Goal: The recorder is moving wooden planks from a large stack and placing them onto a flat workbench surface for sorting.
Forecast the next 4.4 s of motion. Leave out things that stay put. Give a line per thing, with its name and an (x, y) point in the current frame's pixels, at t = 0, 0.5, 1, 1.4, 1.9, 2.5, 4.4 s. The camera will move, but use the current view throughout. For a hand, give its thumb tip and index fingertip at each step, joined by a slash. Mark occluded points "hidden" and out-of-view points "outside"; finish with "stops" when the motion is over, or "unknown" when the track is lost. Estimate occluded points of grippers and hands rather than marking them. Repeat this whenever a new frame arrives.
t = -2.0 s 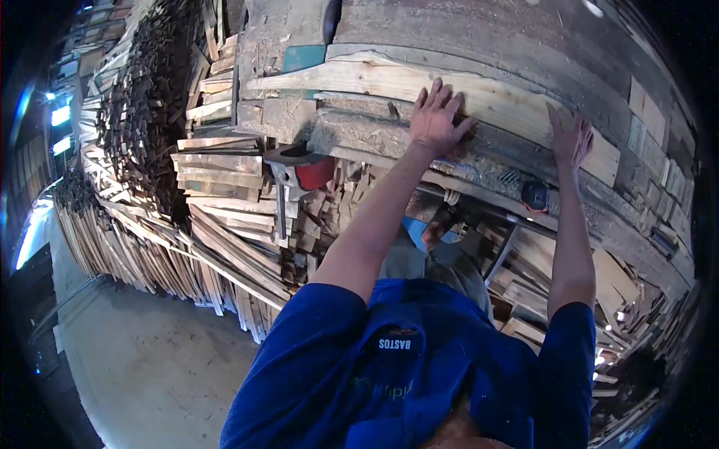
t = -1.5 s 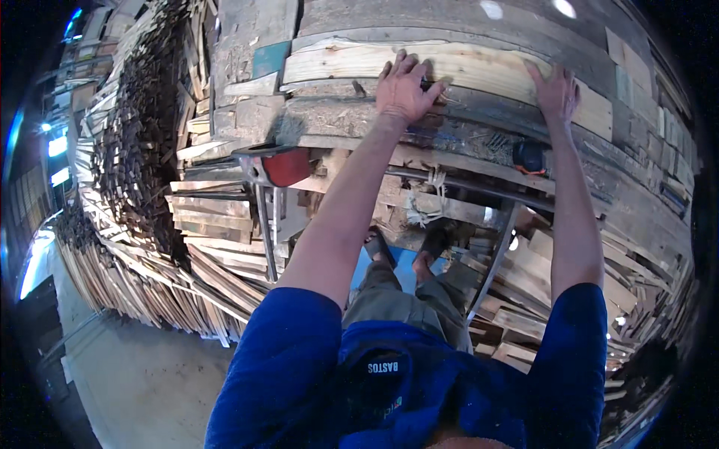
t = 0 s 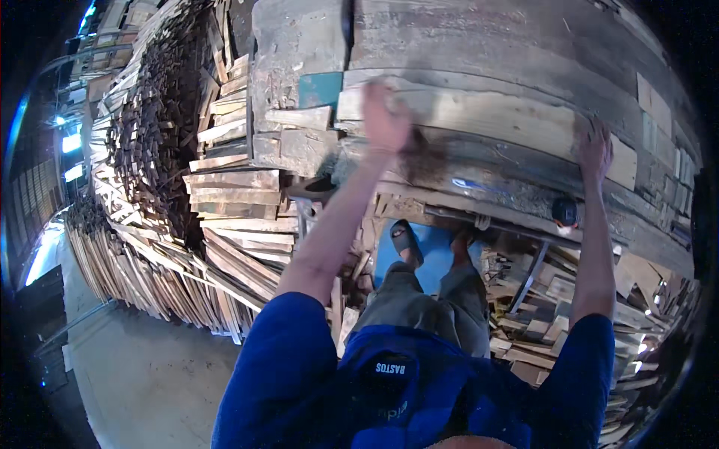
wide pale wooden plank: (494, 116) (492, 144) (456, 125) (484, 123) (464, 129) (470, 120) hidden
tapered pale wood offcut: (299, 117) (305, 120) (308, 215) hidden hidden hidden hidden
left hand: (397, 106)/(377, 81) (298, 143)/(291, 129) (313, 158)/(314, 149) unknown
right hand: (577, 123)/(591, 114) (570, 145)/(581, 134) (568, 131)/(577, 120) (575, 135)/(587, 117) (579, 158)/(593, 135) (581, 178)/(589, 167) (202, 102)/(210, 99)

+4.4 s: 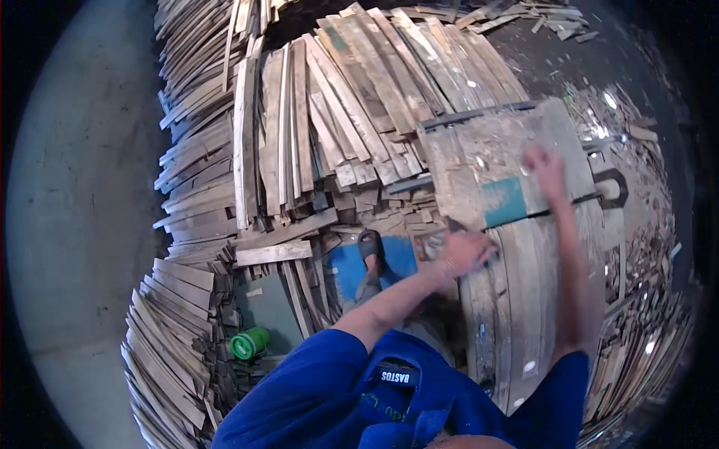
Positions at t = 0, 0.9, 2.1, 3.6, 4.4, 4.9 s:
narrow pinkish wooden plank: (335, 99) (335, 99) (310, 87) (270, 123) (254, 120) (282, 126)
left hand: (485, 251)/(474, 246) (370, 178)/(364, 176) (329, 170)/(315, 151) (291, 228)/(299, 231) (270, 215)/(266, 223) (342, 188)/(338, 193)
right hand: (533, 151)/(528, 148) (484, 253)/(476, 258) (487, 254)/(479, 262) (478, 244)/(474, 250) (481, 243)/(479, 249) (472, 246)/(467, 253)

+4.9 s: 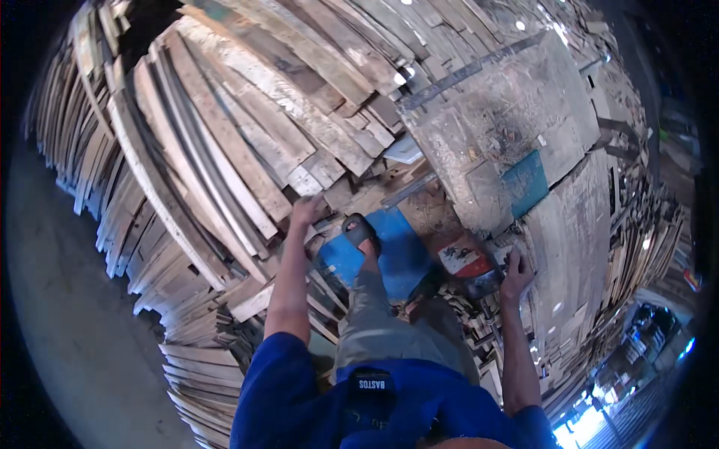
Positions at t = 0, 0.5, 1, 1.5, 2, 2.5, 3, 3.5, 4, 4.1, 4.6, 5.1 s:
dark brown wooden plank: (337, 39) (338, 41) (271, 45) (307, 171) (361, 234) (477, 361) (522, 353) (563, 323) (562, 320) (561, 319) (564, 311) (570, 295)
left hand: (320, 196)/(316, 199) (381, 77)/(387, 84) (262, 147)/(255, 152) (257, 298)/(284, 290) (364, 320)/(382, 326) (438, 286)/(420, 232) (520, 331)/(512, 310) (557, 294)/(556, 275) (555, 289)/(551, 269) (554, 288)/(550, 267) (545, 289)/(553, 269) (550, 295)/(557, 272)
right hand: (515, 249)/(509, 255) (523, 264)/(515, 269) (514, 252)/(509, 257) (386, 218)/(366, 221) (379, 217)/(390, 217) (498, 352)/(496, 336) (535, 366)/(531, 356) (556, 321)/(559, 317) (554, 320)/(556, 319) (554, 319)/(556, 317) (552, 317)/(554, 315) (553, 312)/(560, 310)

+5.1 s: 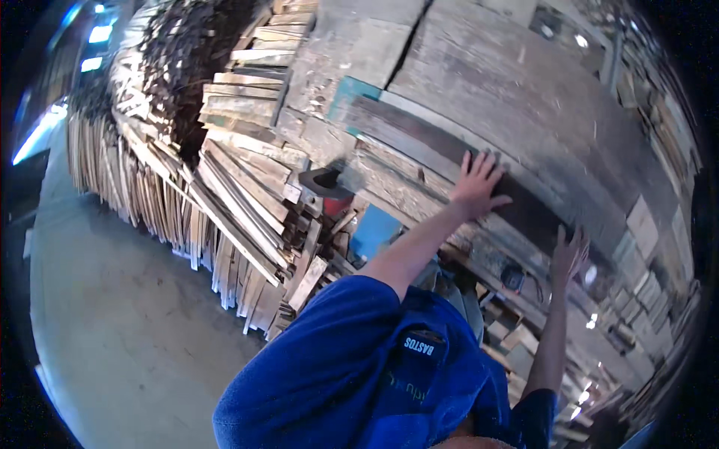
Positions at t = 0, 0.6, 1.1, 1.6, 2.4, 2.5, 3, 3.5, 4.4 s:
dark brown wooden plank: (489, 177) (479, 174) (488, 178) (493, 168) (508, 186) (510, 189) (501, 177) (476, 171) (499, 187)
small dark wood offcut: hidden hidden hidden hidden (361, 120) (361, 120) (361, 120) (348, 109) hidden
sliding wooden saw table: (500, 118) (500, 118) (506, 107) (513, 91) (527, 113) (529, 116) (511, 113) stops
left hand: (510, 200)/(505, 164) (510, 205)/(504, 170) (511, 204)/(506, 166) (513, 206)/(510, 165) (512, 200)/(508, 160) (512, 202)/(508, 159) (460, 145)/(442, 115) (358, 117)/(347, 112) (512, 103)/(516, 112)
right hand: (562, 228)/(581, 224) (551, 225)/(568, 227) (553, 221)/(574, 225) (559, 216)/(584, 221) (560, 218)/(584, 223) (558, 219)/(581, 224) (559, 222)/(577, 225) (555, 219)/(570, 221) (548, 212)/(563, 211)

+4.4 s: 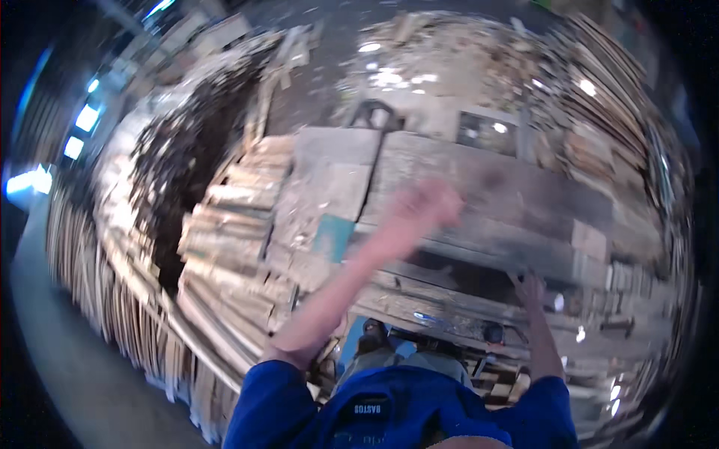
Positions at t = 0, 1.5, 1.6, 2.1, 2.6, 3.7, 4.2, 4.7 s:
dark brown wooden plank: (463, 275) (332, 191) (247, 166) hidden hidden hidden hidden hidden
grey plank with pale patches: hidden (222, 262) (222, 262) (222, 262) (235, 266) (165, 284) (241, 283) (465, 289)
left hand: (438, 204)/(444, 208) (296, 243)/(299, 238) (255, 246)/(253, 237) (288, 315)/(293, 317) (280, 245)/(267, 255) (249, 284)/(266, 281) (395, 290)/(409, 282) (432, 306)/(436, 296)
right hand: (509, 277)/(521, 271) (420, 290)/(421, 276) (339, 241)/(341, 229) (310, 301)/(317, 295) (316, 304)/(318, 299) (277, 279)/(281, 268) (328, 268)/(342, 254) (444, 286)/(464, 281)

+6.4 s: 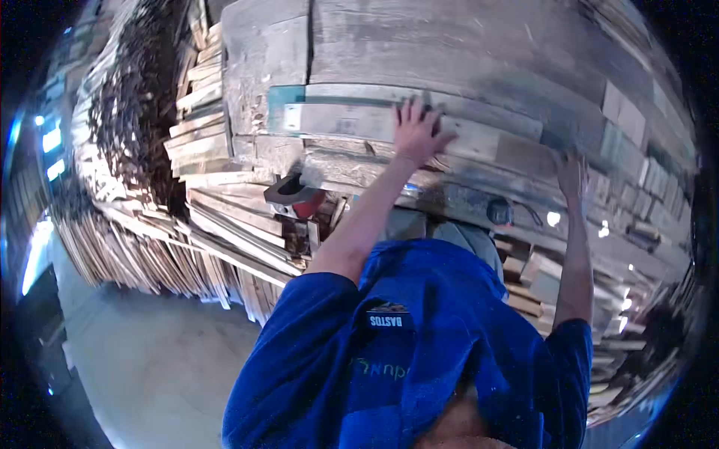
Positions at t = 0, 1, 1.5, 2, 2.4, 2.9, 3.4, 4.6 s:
grey plank with pale patches: (455, 135) (453, 129) (451, 122) (461, 123) (459, 120) (462, 117) (458, 120) (461, 146)
small grey wood offcut: hidden hidden hidden (299, 126) (299, 126) (299, 126) (299, 126) (284, 141)
sliding wooden saw table: (438, 62) (436, 53) (443, 58) (475, 78) (500, 87) (489, 78) (478, 69) (456, 68)
left hand: (457, 137)/(445, 107) (459, 135)/(440, 102) (464, 136)/(444, 100) (467, 134)/(444, 92) (465, 135)/(442, 93) (466, 136)/(441, 93) (465, 133)/(442, 95) (285, 149)/(286, 149)
right hand: (558, 157)/(570, 151) (550, 149)/(567, 149) (557, 148)/(576, 148) (563, 145)/(590, 147) (563, 142)/(589, 142) (569, 140)/(592, 139) (562, 141)/(585, 140) (545, 154)/(559, 159)

